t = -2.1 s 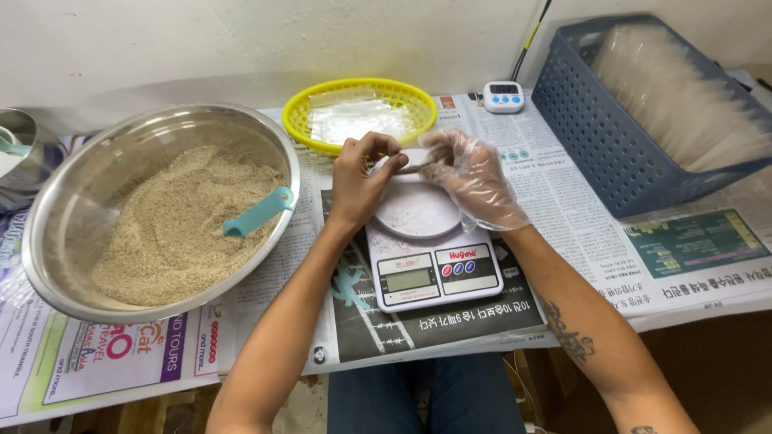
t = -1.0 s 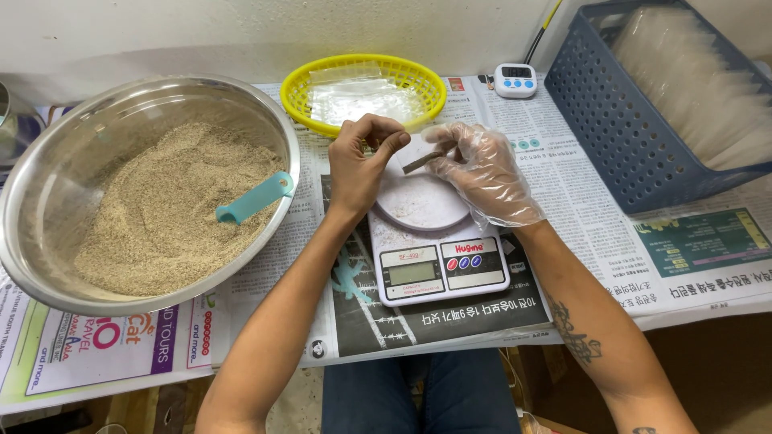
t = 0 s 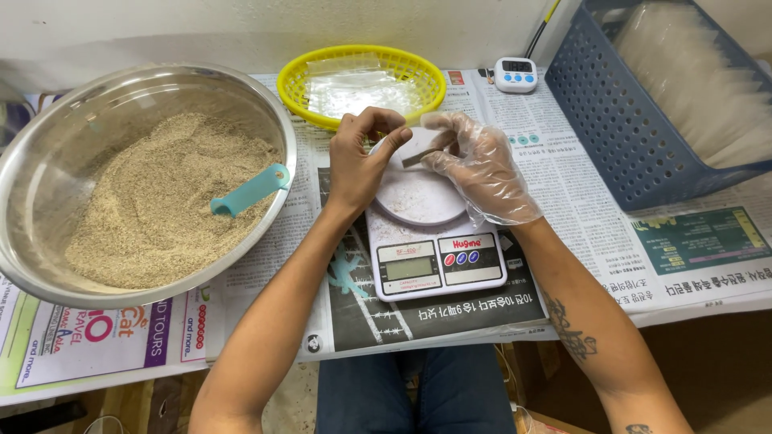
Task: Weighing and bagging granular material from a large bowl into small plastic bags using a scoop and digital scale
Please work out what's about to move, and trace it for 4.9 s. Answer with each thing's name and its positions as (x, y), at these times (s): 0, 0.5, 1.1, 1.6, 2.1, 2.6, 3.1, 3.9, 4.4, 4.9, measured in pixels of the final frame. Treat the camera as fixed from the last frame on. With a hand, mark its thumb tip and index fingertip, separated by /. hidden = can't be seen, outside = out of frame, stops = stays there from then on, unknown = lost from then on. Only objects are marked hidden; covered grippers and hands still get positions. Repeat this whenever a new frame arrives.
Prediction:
small clear plastic bag with granules: (419, 146) (417, 142) (418, 140) (415, 144) (419, 163) stops
left hand: (415, 129)/(402, 123) (411, 133)/(396, 114) (412, 132)/(400, 119) (410, 129)/(403, 132) (417, 151)/(404, 146) (405, 135)/(393, 113) (397, 132)/(395, 128) (396, 134)/(396, 132) stops
right hand: (420, 163)/(419, 130) (427, 146)/(416, 125) (427, 146)/(422, 131) (423, 143)/(428, 120) (446, 124)/(445, 120) (450, 219)/(449, 217) (447, 276)/(447, 265) (430, 119)/(429, 114) (434, 137)/(434, 135) (433, 139)/(433, 138)

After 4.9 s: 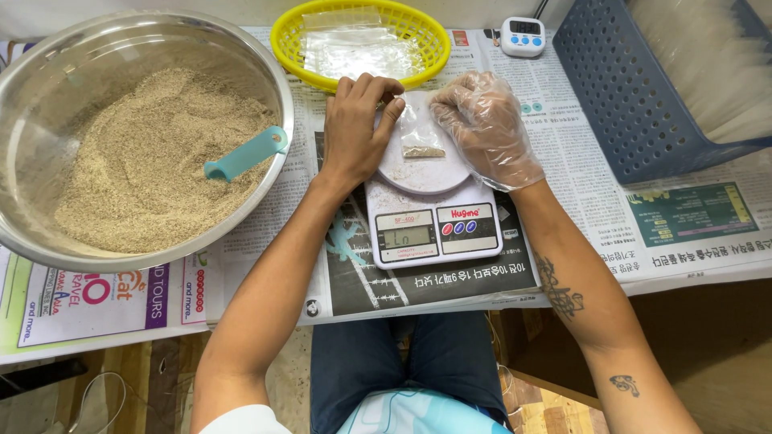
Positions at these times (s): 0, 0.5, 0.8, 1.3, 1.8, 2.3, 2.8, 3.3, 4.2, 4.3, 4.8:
small clear plastic bag with granules: (421, 128) (421, 128) (421, 128) (421, 128) (421, 128) (421, 128) (429, 130) (419, 127) (415, 103) (419, 100) (493, 84)
left hand: (402, 102)/(400, 95) (403, 101)/(400, 86) (403, 103)/(400, 88) (403, 102)/(400, 90) (403, 102)/(400, 89) (406, 103)/(403, 87) (423, 123)/(411, 75) (411, 126)/(382, 104) (400, 79)/(405, 84) (407, 84)/(409, 85) (488, 92)/(484, 73)
right hand: (436, 104)/(436, 102) (436, 104)/(436, 103) (437, 104)/(436, 102) (439, 104)/(437, 103) (438, 103)/(438, 103) (440, 104)/(437, 102) (441, 103)/(441, 103) (447, 99)/(446, 100) (425, 107)/(432, 86) (414, 124)/(424, 83) (478, 104)/(482, 70)

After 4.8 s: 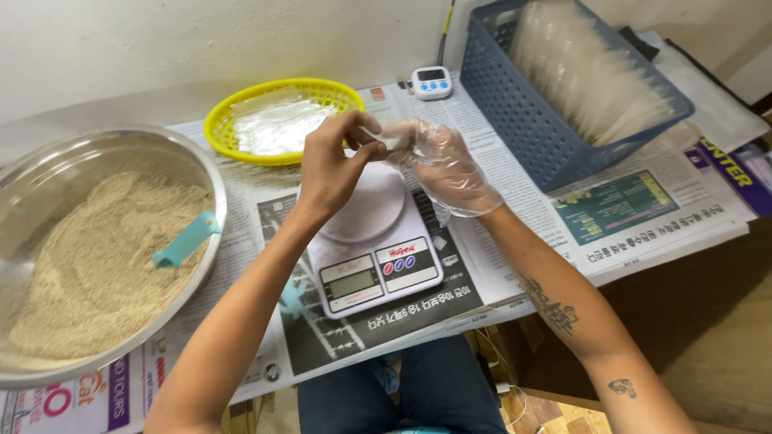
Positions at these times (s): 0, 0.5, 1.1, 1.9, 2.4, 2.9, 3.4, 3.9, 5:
small clear plastic bag with granules: (386, 137) (561, 10) (523, 25) (508, 60) (500, 61) (505, 49) hidden hidden hidden
left hand: (386, 144)/(377, 130) (545, 2)/outside outside outside/(499, 1) (522, 12)/outside outside/(509, 3) (499, 23)/(493, 29) (487, 38)/(499, 23) (497, 20)/(492, 25)
right hand: (377, 157)/(371, 130) (573, 26)/(574, 5) (529, 51)/(526, 35) (496, 71)/(502, 69) (481, 63)/(487, 79) (491, 50)/(505, 43) (493, 75)/(491, 70) (493, 73)/(490, 75) (494, 70)/(496, 71)

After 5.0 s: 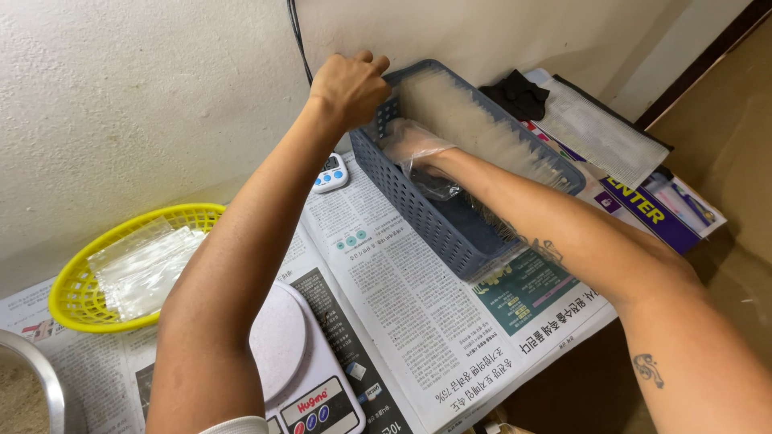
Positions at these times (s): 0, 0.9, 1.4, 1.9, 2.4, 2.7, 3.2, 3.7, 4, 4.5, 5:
left hand: (373, 100)/(371, 103) (383, 85)/(375, 99) (367, 95)/(372, 103) (405, 83)/(381, 85) (362, 87)/(379, 93) (363, 96)/(386, 85) (367, 119)/(384, 108) (368, 109)/(386, 104) (365, 96)/(389, 92) (358, 99)/(380, 98) (368, 96)/(390, 95)
right hand: (380, 154)/(383, 155) (377, 174)/(360, 155) (403, 183)/(363, 155) (398, 144)/(394, 150) (394, 141)/(400, 152) (409, 164)/(420, 169) (498, 230)/(462, 197) (418, 166)/(413, 156) (387, 144)/(388, 133) (386, 148)/(385, 146) (384, 140)/(387, 147)

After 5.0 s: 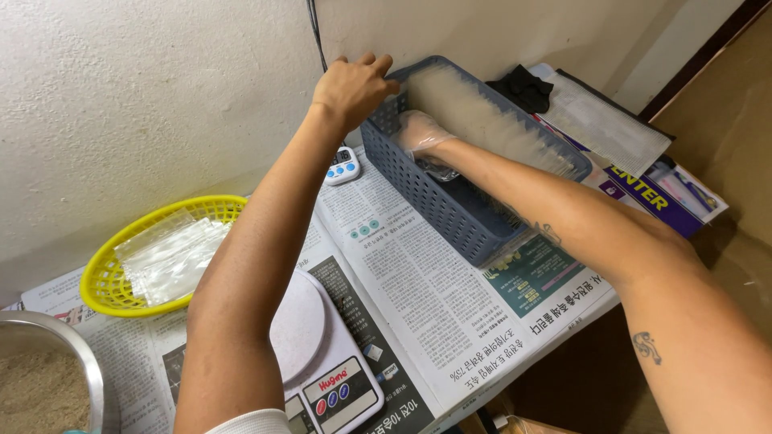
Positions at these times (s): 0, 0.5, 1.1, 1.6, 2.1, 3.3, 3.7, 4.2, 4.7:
empty small clear plastic bag: hidden hidden hidden hidden (144, 239) (222, 305) (211, 327) (201, 328) (191, 335)
left hand: (373, 93)/(395, 92) (380, 98)/(393, 87) (337, 135)/(365, 110) (194, 237)/(203, 226) (173, 243)/(187, 232) (234, 306)/(218, 289) (206, 306)/(198, 320) (183, 314)/(207, 302) (207, 315)/(193, 329)
right hand: (389, 136)/(392, 143) (393, 141)/(388, 138) (400, 100)/(393, 84) (301, 286)/(292, 277) (233, 302)/(222, 291) (221, 302)/(228, 310) (203, 333)/(202, 327) (190, 338)/(199, 340) (183, 345)/(186, 335)

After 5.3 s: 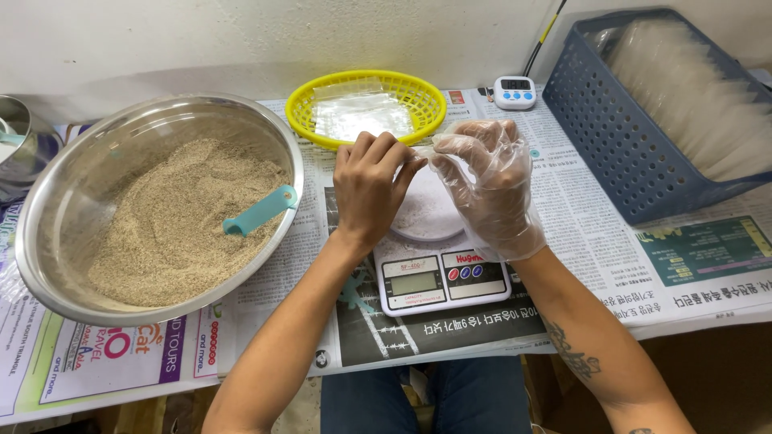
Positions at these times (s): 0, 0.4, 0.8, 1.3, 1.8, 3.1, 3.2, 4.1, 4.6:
left hand: (423, 155)/(409, 161) (420, 155)/(411, 159) (426, 158)/(411, 132) (419, 156)/(415, 133) (424, 156)/(419, 132) (424, 156)/(419, 138) (425, 157)/(420, 139) (426, 160)/(417, 137) (407, 163)/(412, 150)
right hand: (431, 148)/(441, 148) (434, 152)/(442, 154) (441, 147)/(450, 148) (437, 150)/(446, 155) (443, 146)/(452, 151) (433, 145)/(446, 139) (432, 148)/(446, 138) (432, 154)/(440, 145) (415, 176)/(415, 158)

